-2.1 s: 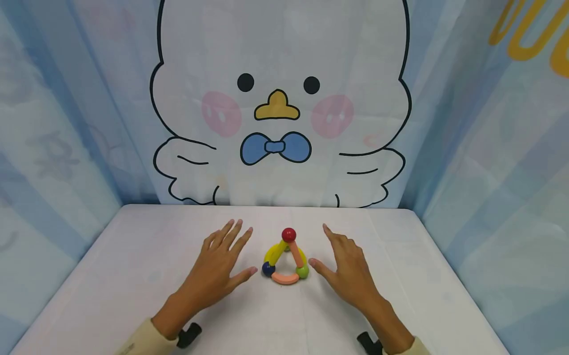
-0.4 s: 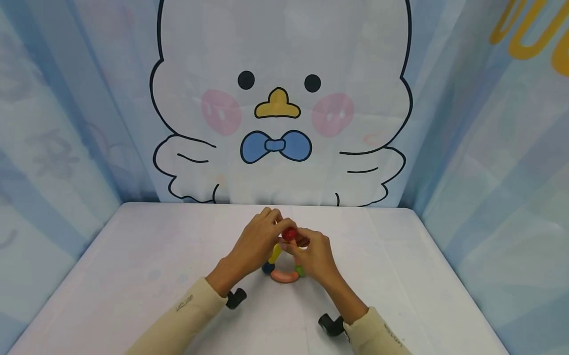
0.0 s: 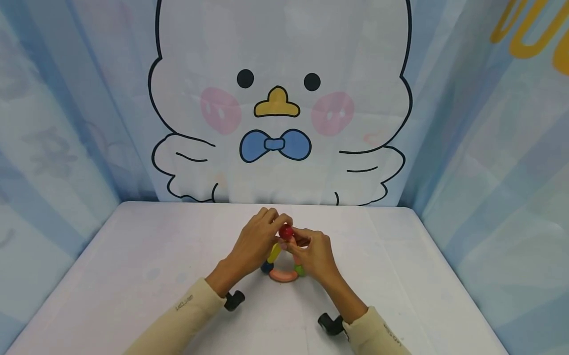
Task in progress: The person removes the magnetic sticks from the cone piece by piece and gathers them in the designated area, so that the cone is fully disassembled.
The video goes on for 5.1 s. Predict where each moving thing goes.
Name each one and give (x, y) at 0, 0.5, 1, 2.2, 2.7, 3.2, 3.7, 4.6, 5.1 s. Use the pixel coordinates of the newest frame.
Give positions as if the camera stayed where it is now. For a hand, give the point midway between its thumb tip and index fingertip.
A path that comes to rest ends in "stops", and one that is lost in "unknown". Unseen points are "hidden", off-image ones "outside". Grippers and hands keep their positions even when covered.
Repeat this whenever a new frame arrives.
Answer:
red magnetic ball: (286, 232) (276, 227) (255, 232) (218, 241) (217, 241) stops
left hand: (288, 232) (279, 228) (258, 232) (222, 242) (221, 242) (222, 239) (256, 240) (282, 236) (279, 236)

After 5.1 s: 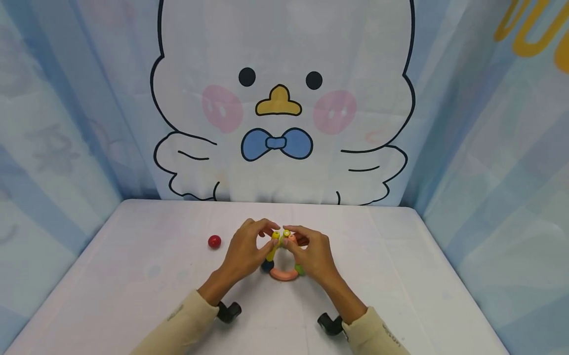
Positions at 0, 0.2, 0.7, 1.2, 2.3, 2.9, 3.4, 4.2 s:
straight yellow magnetic stick: (273, 248) (268, 248) (253, 252) (245, 263) (255, 267) stops
straight yellow magnetic stick: (287, 234) (287, 234) (287, 234) (287, 234) (284, 235) (284, 235) (285, 241) (287, 258)
straight pink magnetic stick: (293, 242) (293, 242) (293, 242) (293, 242) (296, 250) (297, 251) (298, 252) (305, 252)
left hand: (280, 235) (273, 236) (248, 247) (233, 264) (282, 235) (284, 233) (285, 239) (288, 267)
right hand: (285, 233) (284, 233) (284, 234) (285, 233) (284, 235) (289, 239) (292, 239) (305, 241)

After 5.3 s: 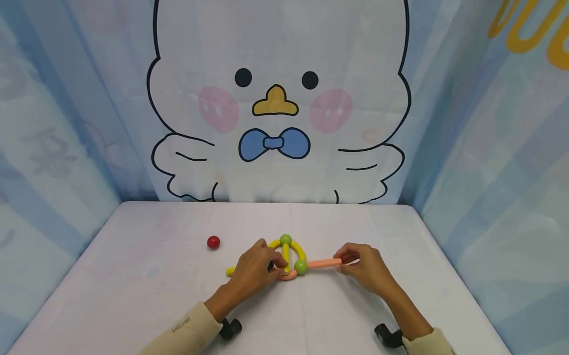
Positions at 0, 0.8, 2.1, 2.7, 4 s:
straight yellow magnetic stick: (232, 271) (232, 271) (241, 271) (229, 267) (186, 260)
straight pink magnetic stick: (325, 263) (315, 271) stops
left hand: (288, 268) (273, 264) (250, 271) (235, 268) (195, 258)
right hand: (336, 262) (325, 265) (266, 263) stops

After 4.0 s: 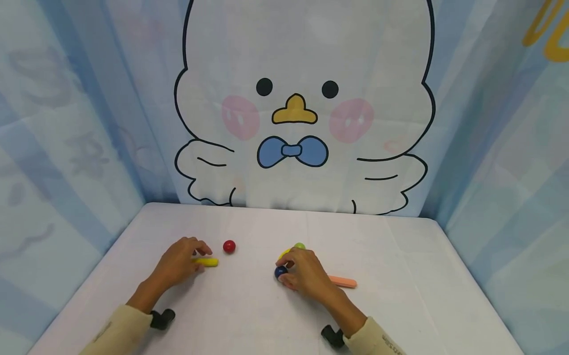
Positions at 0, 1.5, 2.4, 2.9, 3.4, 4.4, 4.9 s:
straight yellow magnetic stick: hidden (299, 266) (283, 255) (279, 256) (261, 261) (204, 279) (205, 279)
left hand: (211, 261) (301, 274) (281, 259) (274, 259) (257, 264) (200, 278) (200, 280)
right hand: (281, 269) (299, 244) stops

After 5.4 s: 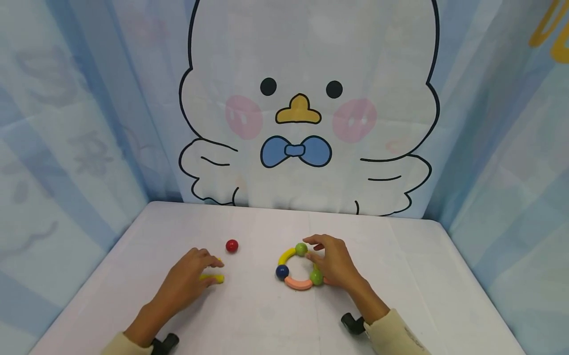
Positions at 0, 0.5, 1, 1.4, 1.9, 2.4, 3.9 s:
straight pink magnetic stick: (328, 281) (328, 281) (328, 281) (334, 281) (336, 282) (365, 277) (387, 278)
left hand: (223, 274) (280, 273) (315, 277) (319, 277) (320, 277) (321, 278) (292, 272)
right hand: (306, 247) (319, 263) (326, 274) (326, 277) (328, 278) (355, 274) (331, 274)

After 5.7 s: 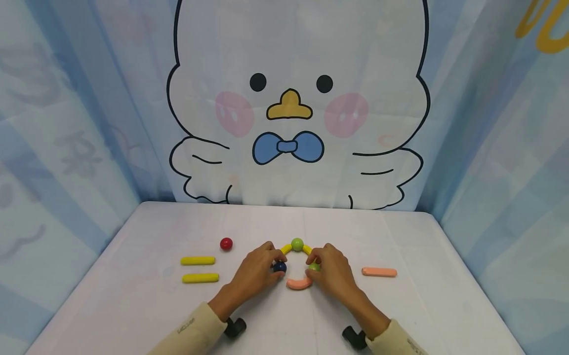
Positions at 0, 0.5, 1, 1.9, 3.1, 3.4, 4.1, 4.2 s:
curved pink magnetic stick: (300, 285) (313, 289) (322, 288) (330, 289) (337, 283) (349, 282) (394, 286) (398, 289)
left hand: (287, 268) (281, 264) (276, 260) (285, 252) (325, 263) stops
right hand: (309, 269) (316, 267) (319, 265) (323, 263) (334, 273) (344, 270) (388, 275) (392, 277)

